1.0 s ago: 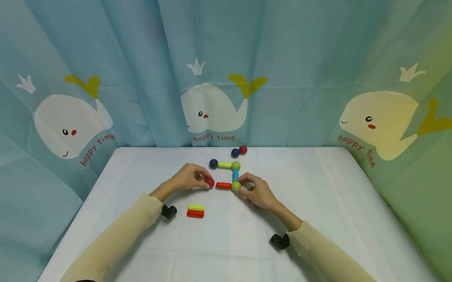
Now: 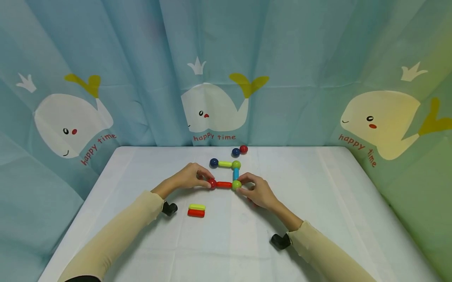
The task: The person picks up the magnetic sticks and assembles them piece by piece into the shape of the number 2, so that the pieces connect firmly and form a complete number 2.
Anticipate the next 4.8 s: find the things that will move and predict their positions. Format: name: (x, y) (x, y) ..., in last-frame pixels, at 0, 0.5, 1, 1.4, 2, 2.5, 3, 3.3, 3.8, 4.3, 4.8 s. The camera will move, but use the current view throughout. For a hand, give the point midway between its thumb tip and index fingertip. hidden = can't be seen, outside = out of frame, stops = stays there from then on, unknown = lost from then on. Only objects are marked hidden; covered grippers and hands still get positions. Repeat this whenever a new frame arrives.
yellow-green magnetic stick: (197, 207) (197, 207) (197, 207) (197, 207) (196, 206) (201, 207) (209, 206) (215, 200) (215, 197) (213, 195) (212, 195)
right hand: (246, 185) (245, 185) (230, 187) (209, 202) (205, 204) (209, 208) (217, 207) (224, 202) (224, 196) (221, 194) (221, 193)

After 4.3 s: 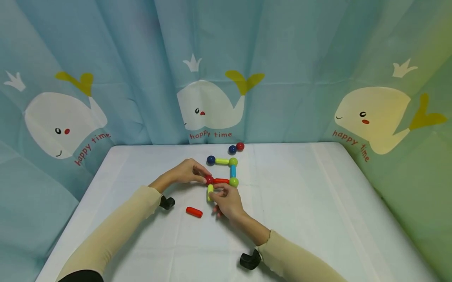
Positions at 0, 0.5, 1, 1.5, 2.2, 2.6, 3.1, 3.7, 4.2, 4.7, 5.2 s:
red magnetic ball: (240, 146) (240, 146) (240, 146) (240, 146) (240, 146) (240, 146) (240, 146) (241, 146) (243, 152) (246, 168) (231, 192)
right hand: (219, 192) (218, 190) (218, 190) (218, 191) (225, 189) (243, 153) (249, 144) (249, 145) (252, 152) (255, 168) (241, 194)

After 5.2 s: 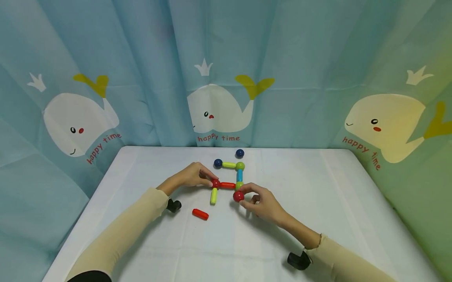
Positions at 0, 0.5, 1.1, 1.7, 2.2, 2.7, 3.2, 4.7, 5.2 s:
red magnetic ball: (239, 196) (221, 208) (215, 209) stops
right hand: (248, 198) (231, 210) (224, 210) (222, 208) (222, 208) (222, 209) (222, 209) (209, 215) (210, 215)

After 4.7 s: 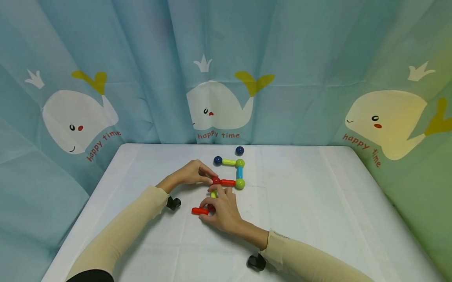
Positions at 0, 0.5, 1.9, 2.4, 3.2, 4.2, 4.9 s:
red magnetic stick: (200, 211) (200, 211) (200, 211) (200, 212) (201, 212) (230, 205) (226, 207)
right hand: (208, 213) (209, 212) (208, 213) (209, 212) (209, 214) (236, 207) (234, 208)

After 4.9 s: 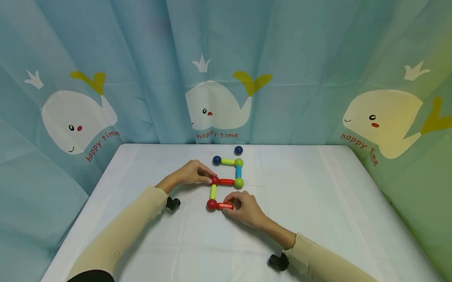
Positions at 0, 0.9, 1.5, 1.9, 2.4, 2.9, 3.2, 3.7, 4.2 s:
dark blue magnetic ball: (238, 150) (238, 150) (238, 150) (239, 151) (239, 151) (244, 153) (254, 163) (252, 192) (244, 205)
right hand: (233, 207) (241, 167) (249, 148) (248, 149) (248, 150) (254, 153) (263, 163) (261, 193) (253, 205)

